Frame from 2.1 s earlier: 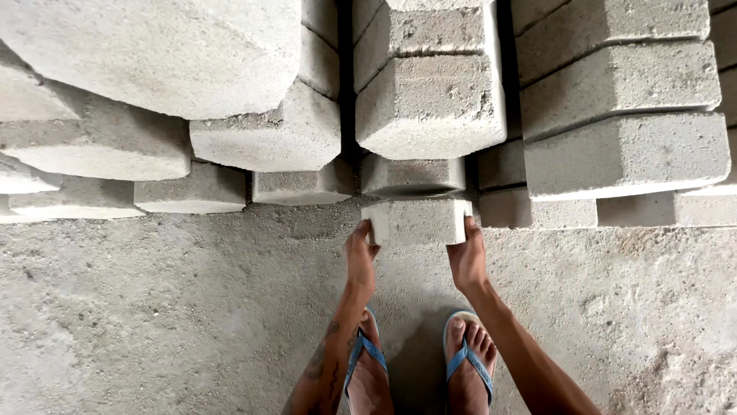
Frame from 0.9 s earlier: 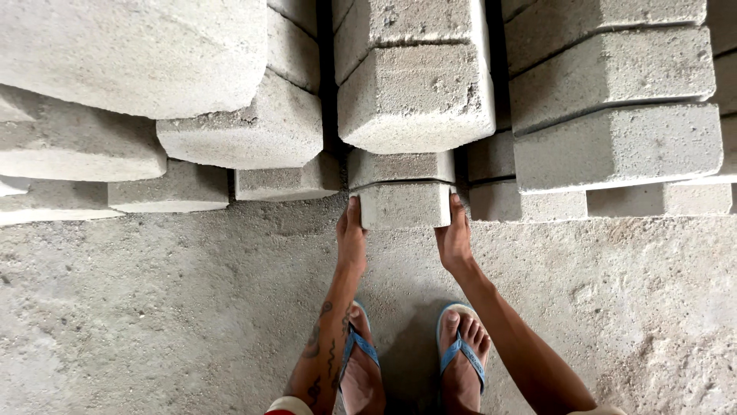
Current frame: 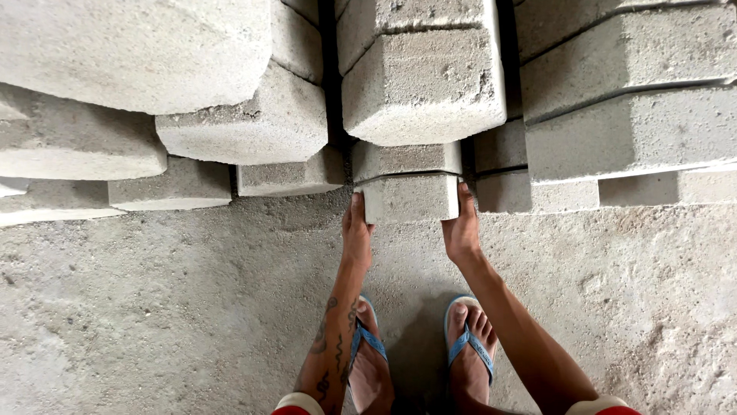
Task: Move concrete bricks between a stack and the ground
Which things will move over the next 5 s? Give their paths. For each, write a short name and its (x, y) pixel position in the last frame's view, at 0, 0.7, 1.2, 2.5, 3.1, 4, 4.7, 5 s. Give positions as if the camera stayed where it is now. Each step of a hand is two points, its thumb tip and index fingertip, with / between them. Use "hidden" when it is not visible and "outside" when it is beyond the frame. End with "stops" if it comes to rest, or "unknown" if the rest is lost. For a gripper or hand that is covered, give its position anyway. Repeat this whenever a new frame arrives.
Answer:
hexagonal concrete brick: (409, 198) (411, 200) (411, 202) (409, 203) (409, 202) (431, 223) stops
left hand: (355, 196)/(361, 188) (410, 233)/(356, 177) (406, 223)/(353, 179) (406, 232)/(351, 182) (401, 230)/(354, 184) (395, 251)/(359, 231) outside outside
right hand: (464, 185)/(445, 183) (467, 186)/(460, 183) (484, 202)/(475, 189) (456, 239)/(473, 214) (437, 223)/(460, 186) (456, 233)/(465, 195) outside outside

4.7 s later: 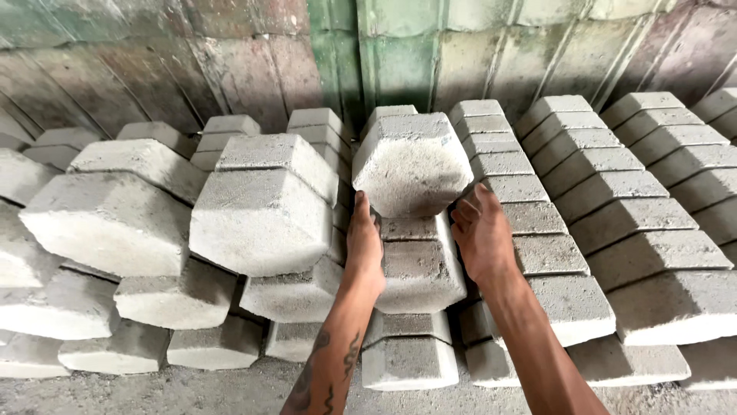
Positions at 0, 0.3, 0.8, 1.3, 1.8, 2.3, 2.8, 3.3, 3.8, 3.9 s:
hexagonal concrete brick: (411, 165) (417, 160) (418, 160) (418, 161) (440, 193) (429, 354) (416, 330) (415, 322) stops
left hand: (360, 186)/(360, 202) (368, 158)/(360, 184) (369, 151)/(357, 184) (373, 149)/(362, 176) (373, 193)/(363, 208) (357, 366)/(360, 336) (364, 348)/(375, 333) (365, 333)/(365, 322) (365, 324)/(366, 317) (366, 316)/(367, 310)
right hand: (482, 179)/(478, 193) (482, 155)/(460, 177) (469, 147)/(464, 170) (472, 151)/(468, 176) (518, 197)/(487, 198) (515, 362)/(483, 339) (481, 343)/(460, 334) (484, 339)/(458, 339) (482, 330)/(459, 322) (480, 326)/(459, 319)

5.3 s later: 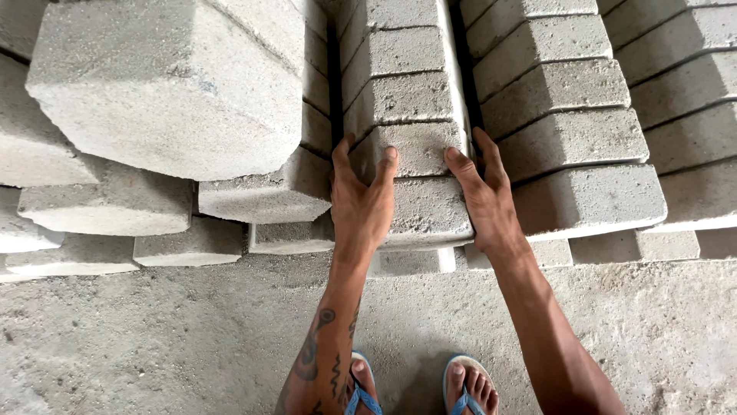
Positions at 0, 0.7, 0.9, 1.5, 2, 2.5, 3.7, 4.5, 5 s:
left hand: (392, 148)/(351, 136) (389, 154)/(346, 146) (384, 219)/(353, 197) (347, 225)/(359, 211) (350, 233)/(364, 216) (412, 257)/(373, 225) (337, 300)/(338, 281) (192, 304)/(180, 248) (9, 211)/(86, 183)
right hand: (446, 145)/(477, 131) (447, 153)/(482, 139) (483, 197)/(494, 178) (492, 210)/(462, 205) (497, 217)/(473, 204) (459, 251)/(460, 224) (368, 294)/(335, 320) (185, 274)/(188, 256) (195, 246)/(226, 230)

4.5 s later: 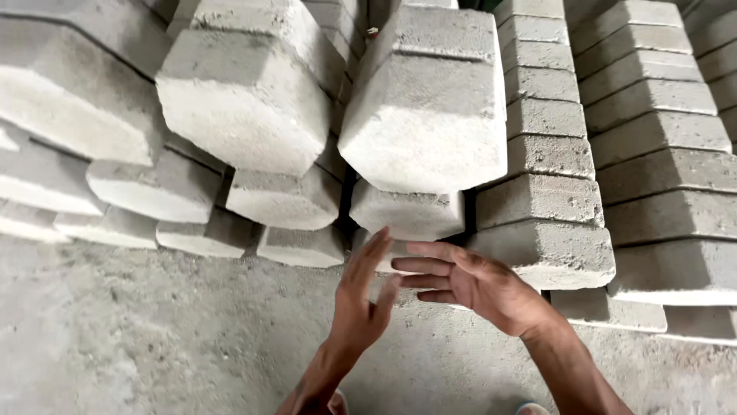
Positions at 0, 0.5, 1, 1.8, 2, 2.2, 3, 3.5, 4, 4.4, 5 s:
hexagonal concrete brick: (423, 124) (423, 124) (414, 121) (421, 149) (425, 222) (397, 287) (394, 277) stops
left hand: (408, 283)/(399, 238) (315, 184)/(322, 173) (317, 129)/(336, 138) (321, 166)/(340, 151) (311, 229)/(335, 210) (329, 276)/(350, 274) (348, 279)/(363, 275) (348, 271)/(361, 271) (351, 269)/(360, 263) stops
right hand: (460, 253)/(399, 245) (448, 236)/(423, 231) (497, 163)/(476, 157) (491, 184)/(472, 154) (491, 252)/(475, 212) (468, 303)/(449, 277) (442, 290)/(428, 280) (439, 281)/(426, 273) (439, 277)/(421, 269) (437, 274)/(424, 267) (443, 289)/(441, 287)

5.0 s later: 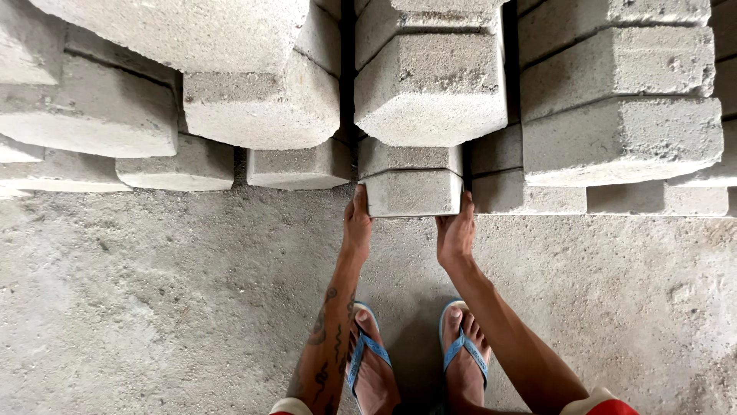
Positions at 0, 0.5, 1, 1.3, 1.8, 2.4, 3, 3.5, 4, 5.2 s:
hexagonal concrete brick: (412, 193) (423, 218) stops
hexagonal concrete brick: outside outside outside outside outside outside outside (449, 195) (429, 176) (427, 161)
left hand: (361, 189)/(372, 183) (363, 226)/(357, 197) (438, 226)/(436, 167) (482, 318)/(475, 172) outside outside outside (349, 224)/(396, 211) (354, 195)/(368, 177) (347, 158)/(361, 145)
right hand: (471, 200)/(464, 196) (450, 235)/(419, 232) (536, 216)/(480, 203) (500, 188)/(464, 170) outside outside outside (581, 220)/(513, 187) (530, 199)/(471, 195) (526, 175)/(500, 170)

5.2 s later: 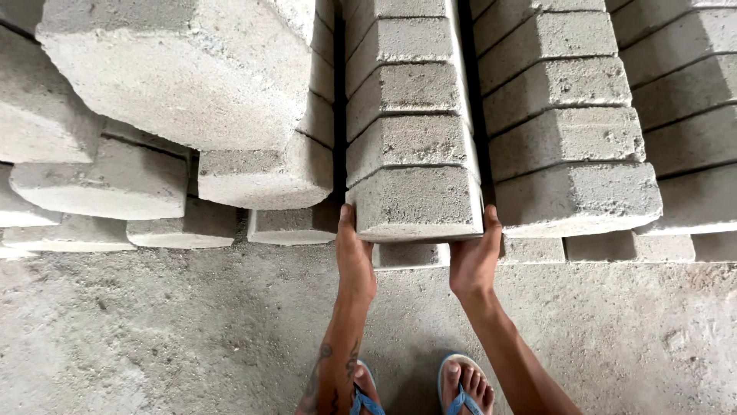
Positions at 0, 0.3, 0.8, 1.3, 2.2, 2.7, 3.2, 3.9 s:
hexagonal concrete brick: (415, 203) (417, 204) (415, 202) (417, 198) (420, 203) (412, 225) stops
left hand: (345, 197)/(357, 189) (349, 200)/(355, 192) (346, 202)/(358, 191) (349, 210)/(360, 198) (350, 210)/(365, 199) (332, 232)/(354, 212) (368, 353)/(331, 290) (258, 378)/(272, 285)
right hand: (501, 213)/(480, 210) (501, 219)/(492, 207) (502, 207)/(476, 199) (494, 204)/(469, 193) (514, 219)/(512, 209) (487, 248)/(491, 236) (352, 256)/(317, 266) (292, 278)/(270, 280)

